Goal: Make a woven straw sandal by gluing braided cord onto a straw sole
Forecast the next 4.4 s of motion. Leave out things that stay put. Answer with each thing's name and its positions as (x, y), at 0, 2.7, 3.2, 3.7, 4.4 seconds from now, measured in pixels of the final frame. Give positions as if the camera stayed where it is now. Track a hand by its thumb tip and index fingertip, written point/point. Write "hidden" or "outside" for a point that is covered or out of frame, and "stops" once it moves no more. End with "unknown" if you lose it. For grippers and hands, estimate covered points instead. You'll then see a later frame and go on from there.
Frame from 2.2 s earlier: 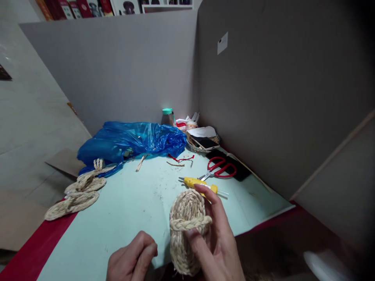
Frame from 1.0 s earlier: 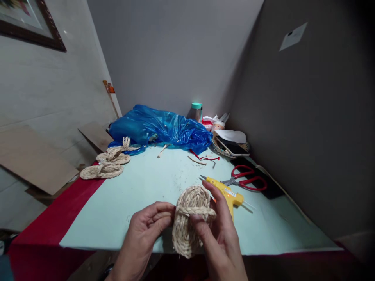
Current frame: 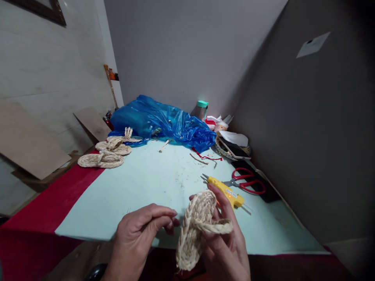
woven straw sandal with braided strap: (195, 229) hidden (212, 269) (207, 263) (182, 201)

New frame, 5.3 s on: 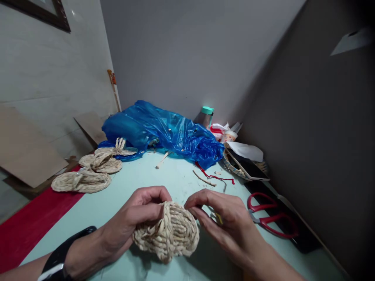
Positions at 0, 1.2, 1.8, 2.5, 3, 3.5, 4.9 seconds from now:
woven straw sandal with braided strap: (168, 231) (176, 234) (175, 233) (176, 238) (176, 236) (180, 230) (187, 217)
left hand: (171, 210)/(170, 212) (175, 216)/(172, 220) (175, 216)/(169, 221) (176, 222)/(173, 225) (178, 217)/(174, 224) (179, 219)/(177, 226) (185, 215)/(187, 196)
right hand: (193, 210)/(189, 215) (195, 207)/(194, 220) (196, 223)/(194, 226) (191, 219)/(193, 228) (190, 217)/(195, 226) (208, 194)/(204, 206) (197, 200)/(203, 220)

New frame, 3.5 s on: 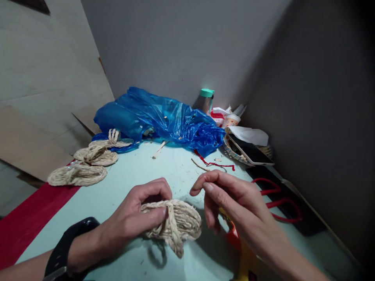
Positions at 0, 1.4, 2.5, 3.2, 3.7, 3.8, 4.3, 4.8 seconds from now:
woven straw sandal with braided strap: (172, 221) (180, 207) (183, 235) (178, 240) (176, 220) (176, 217) (177, 212) (171, 230)
left hand: (171, 210)/(169, 216) (176, 206)/(181, 186) (167, 189)/(169, 195) (162, 180)/(169, 213) (188, 223)/(193, 226) (187, 221)/(187, 231) (189, 217)/(186, 229) (186, 230)/(198, 250)
right hand: (201, 183)/(197, 196) (191, 190)/(198, 209) (197, 201)/(192, 216) (189, 218)/(172, 210) (187, 205)/(177, 193) (186, 204)/(178, 199) (178, 232)/(173, 189) (181, 231)/(163, 225)

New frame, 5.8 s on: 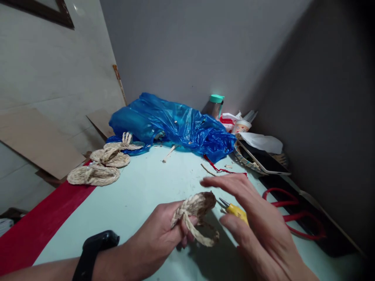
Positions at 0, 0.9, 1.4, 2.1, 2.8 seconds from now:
woven straw sandal with braided strap: (195, 212) (185, 199) (205, 210) (193, 205) (193, 205)
left hand: (201, 219)/(200, 236) (194, 196)/(205, 204) (181, 193)/(206, 189) (176, 189)/(199, 187) (177, 191)/(195, 182)
right hand: (222, 215)/(205, 186) (200, 220)/(194, 201) (224, 194)/(216, 189) (213, 212)/(212, 202) (206, 214)/(200, 205)

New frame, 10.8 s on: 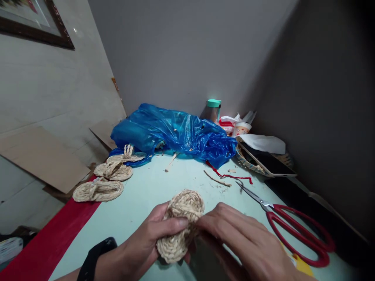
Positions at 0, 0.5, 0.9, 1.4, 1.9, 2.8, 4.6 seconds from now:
woven straw sandal with braided strap: (180, 224) (182, 229) (183, 231) (183, 222) (183, 224) (185, 224) (174, 205)
left hand: (189, 221)/(194, 211) (183, 212)/(186, 214) (185, 213)/(189, 214) (192, 222)/(197, 208) (201, 235)/(202, 223) (189, 221)/(197, 200) (176, 208)/(178, 173)

